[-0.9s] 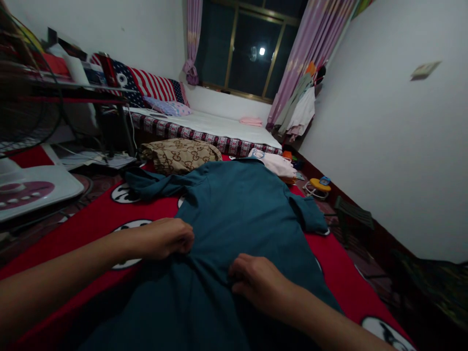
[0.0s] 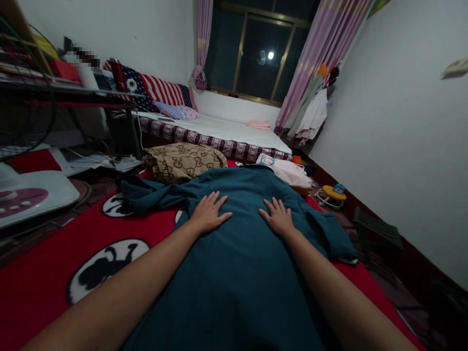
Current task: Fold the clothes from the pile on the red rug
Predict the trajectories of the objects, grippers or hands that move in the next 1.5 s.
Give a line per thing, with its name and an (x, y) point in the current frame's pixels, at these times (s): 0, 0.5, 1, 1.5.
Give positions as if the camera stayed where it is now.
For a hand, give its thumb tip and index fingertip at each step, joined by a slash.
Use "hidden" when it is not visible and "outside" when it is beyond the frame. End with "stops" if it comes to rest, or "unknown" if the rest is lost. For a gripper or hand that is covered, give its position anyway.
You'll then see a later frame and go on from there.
dark teal long-sleeved garment: (238, 252) (239, 247) (241, 255) (231, 263)
left hand: (231, 214)/(226, 197) (242, 198)/(238, 187) (237, 208)/(231, 195) (204, 233)/(212, 226)
right hand: (260, 209)/(264, 199) (261, 207)/(266, 199) (262, 207)/(267, 200) (247, 224)/(247, 214)

